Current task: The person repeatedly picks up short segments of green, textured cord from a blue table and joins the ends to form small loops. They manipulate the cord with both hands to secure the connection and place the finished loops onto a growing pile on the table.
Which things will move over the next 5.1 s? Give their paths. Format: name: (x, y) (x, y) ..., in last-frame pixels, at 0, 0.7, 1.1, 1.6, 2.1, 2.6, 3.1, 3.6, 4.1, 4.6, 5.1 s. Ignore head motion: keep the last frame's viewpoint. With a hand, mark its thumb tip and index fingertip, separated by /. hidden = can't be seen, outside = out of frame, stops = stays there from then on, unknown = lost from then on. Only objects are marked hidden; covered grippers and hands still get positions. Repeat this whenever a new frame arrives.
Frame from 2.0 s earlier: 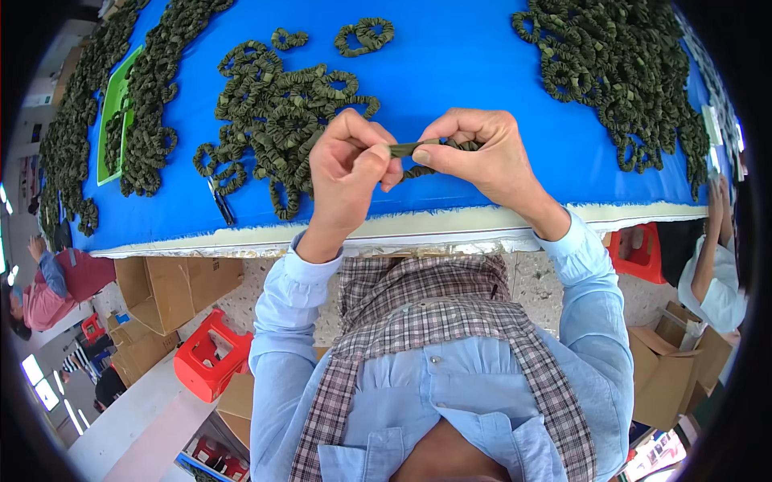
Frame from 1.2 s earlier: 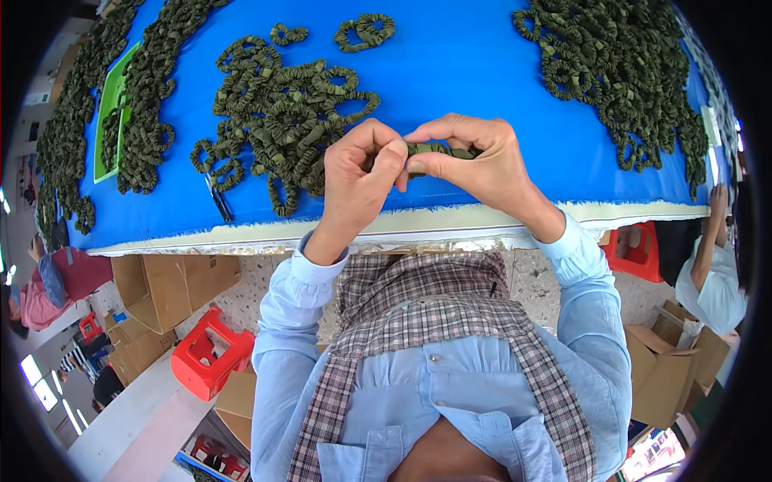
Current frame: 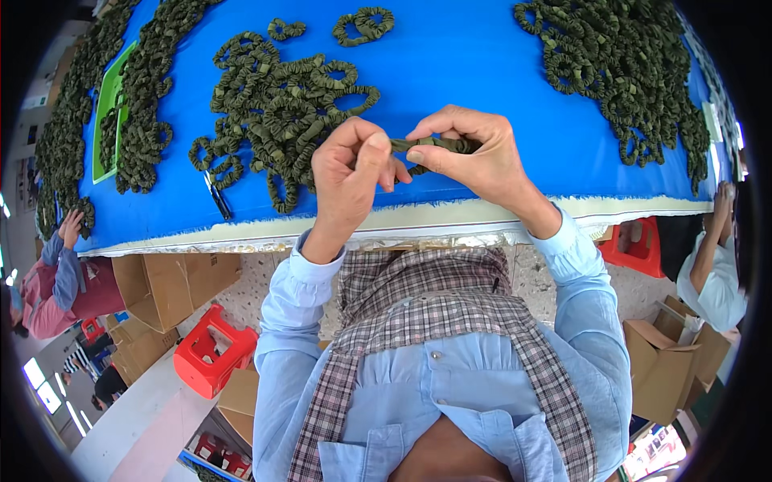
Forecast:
left hand: (378, 134)/(385, 150) (405, 140)/(408, 144) (389, 132)/(391, 145) (370, 135)/(375, 142) (382, 136)/(387, 156) (377, 143)/(386, 157) (399, 144)/(398, 160) (389, 145)/(395, 159) (390, 148)/(393, 153) (394, 143)/(397, 150) (400, 141)/(401, 145)
right hand: (419, 153)/(417, 139) (420, 152)/(421, 117) (422, 153)/(413, 133) (429, 146)/(431, 143) (430, 164)/(417, 122) (421, 159)/(421, 151) (418, 176)/(410, 137) (418, 167)/(413, 137) (431, 167)/(422, 145) (431, 156)/(429, 142) (430, 153)/(429, 146)

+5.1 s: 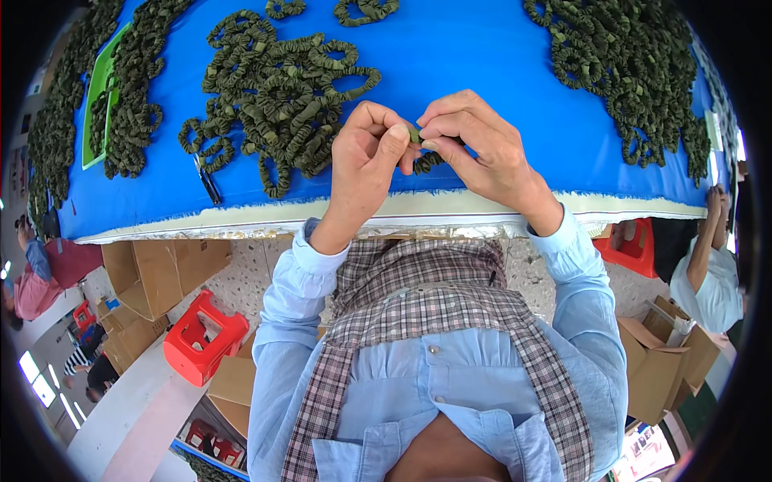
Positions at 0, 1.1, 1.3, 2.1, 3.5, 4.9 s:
dark green fabric scrunchie loop: (421, 149) (431, 143) (434, 142) (427, 147) (502, 82) hidden
dark green fabric scrunchie loop: (380, 5) (380, 5) (380, 5) (380, 5) (380, 5) (404, 69)
left hand: (403, 125)/(404, 130) (412, 124)/(398, 133) (409, 125)/(398, 133) (405, 133)/(395, 123) (397, 117)/(396, 99) (378, 87)/(370, 65)
right hand: (434, 139)/(433, 131) (425, 145)/(428, 127) (421, 144)/(422, 125) (425, 158)/(433, 139) (522, 81)/(517, 86) (415, 60)/(422, 60)

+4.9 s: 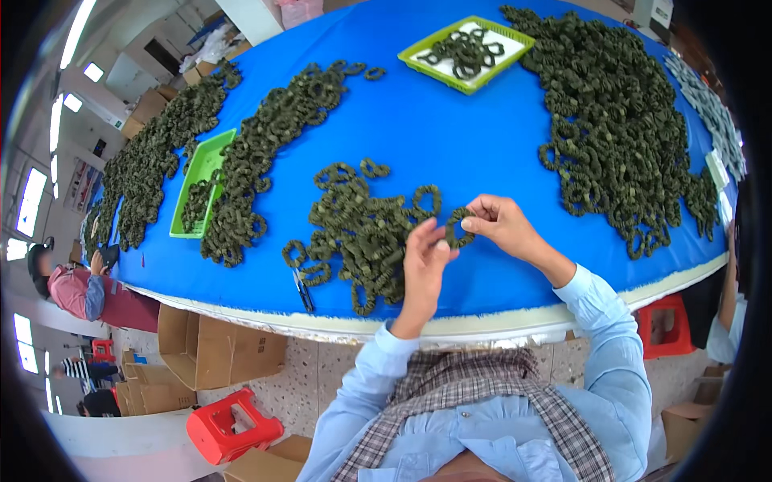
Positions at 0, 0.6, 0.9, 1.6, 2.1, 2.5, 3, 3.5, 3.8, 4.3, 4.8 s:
dark green fabric scrunchie loop: (460, 228) (479, 231) (482, 233) (485, 253) (489, 250) (491, 262) (492, 270) (482, 274) (487, 276) (481, 275) (488, 273)
left hand: (443, 241)/(437, 224) (450, 227)/(455, 218) (454, 233)/(458, 226) (471, 258)/(473, 246) (448, 234)/(468, 240) (463, 234)/(477, 256) (466, 253)/(468, 255) (492, 270)/(488, 264) (465, 267)/(475, 263) (497, 278)/(495, 259) (470, 277)/(475, 259)
right hand: (466, 220)/(471, 219) (501, 221)/(487, 222) (504, 226)/(491, 218) (489, 262)/(492, 250) (522, 237)/(501, 252) (521, 242)/(499, 255) (516, 253)/(508, 270) (503, 256)/(504, 274) (505, 259)/(504, 271) (502, 264)/(501, 274) (507, 255)/(507, 268)

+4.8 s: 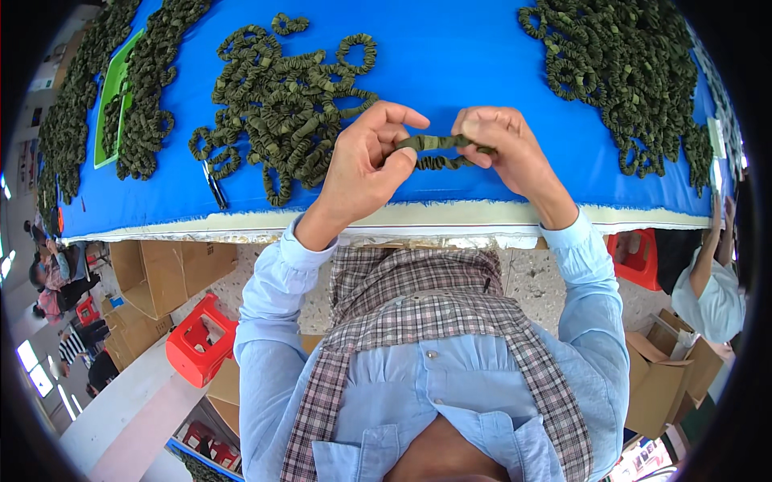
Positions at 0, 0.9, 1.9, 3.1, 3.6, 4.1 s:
left hand: (411, 154)/(419, 129) (440, 159)/(434, 153) (424, 151)/(425, 146) (427, 156)/(425, 144) (446, 163)/(443, 143) (431, 154)/(429, 142)
right hand: (467, 128)/(465, 145) (462, 151)/(461, 158) (450, 150)/(450, 150) (441, 157)/(441, 147) (451, 150)/(452, 157) (456, 147)/(456, 151)

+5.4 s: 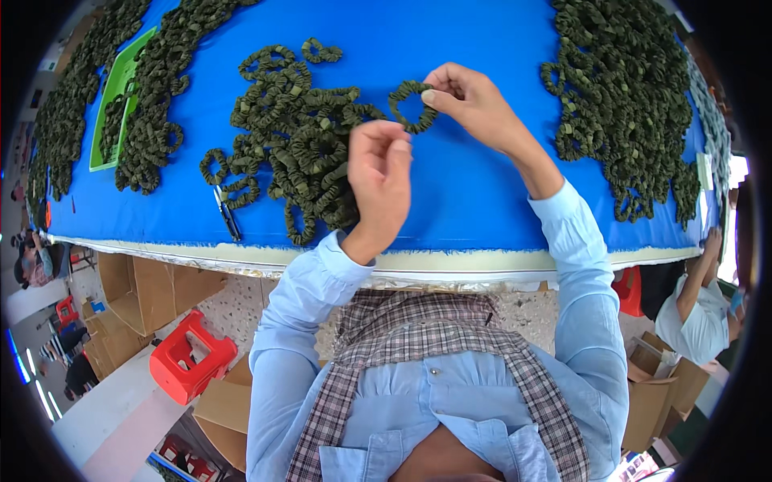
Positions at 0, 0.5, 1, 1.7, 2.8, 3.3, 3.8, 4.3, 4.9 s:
dark green fabric scrunchie loop: (414, 106) (468, 160) (489, 172) (475, 200) (479, 199) (484, 212) (469, 204) (467, 209) (480, 187)
left hand: (403, 140)/(399, 128) (447, 165)/(438, 143) (461, 180)/(458, 162) (435, 187)/(447, 183) (425, 169)/(430, 181) (450, 173)/(443, 193) (435, 174)/(429, 185) (427, 170)/(433, 177) (442, 144)/(444, 159)
right hand: (427, 98)/(428, 92) (477, 149)/(475, 141) (501, 144)/(496, 139) (504, 169)/(496, 165) (461, 194)/(461, 185) (484, 171)/(463, 162) (446, 207)/(444, 177) (466, 197)/(467, 199) (502, 153)/(474, 143)

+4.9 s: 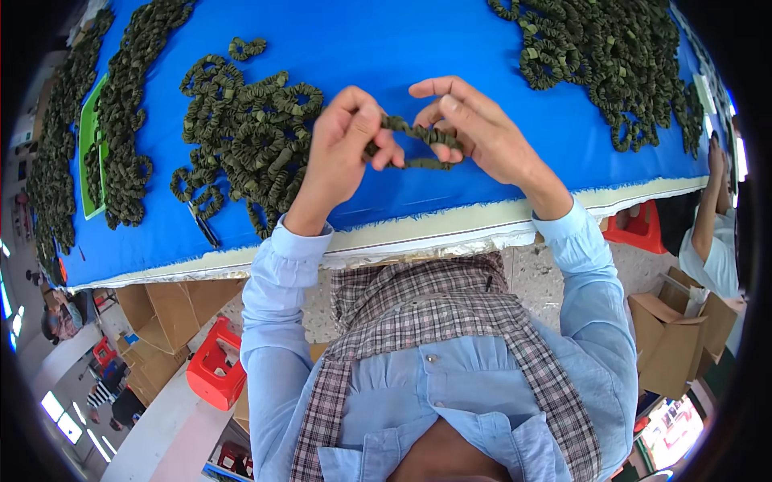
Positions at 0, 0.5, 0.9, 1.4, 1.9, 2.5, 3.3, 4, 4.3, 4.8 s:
dark green fabric scrunchie loop: (416, 142) (411, 131) (414, 127) (412, 139) (418, 131) (415, 136) (421, 125) (407, 138) (409, 138) (415, 143)
left hand: (374, 105)/(382, 120) (370, 97)/(374, 112) (388, 108)/(396, 104) (386, 114)/(402, 121) (413, 141)/(408, 129) (392, 147)/(404, 126) (400, 136)/(403, 115) (413, 143)/(413, 121) (409, 143)/(404, 136) (402, 136)/(402, 121)
right hand: (447, 97)/(418, 93) (424, 100)/(408, 99) (422, 103)/(416, 112) (441, 106)/(431, 90) (456, 100)/(448, 80) (452, 102)/(458, 114) (464, 88)/(469, 100) (433, 111)/(439, 127) (442, 104)/(448, 120) (420, 129)/(422, 141)

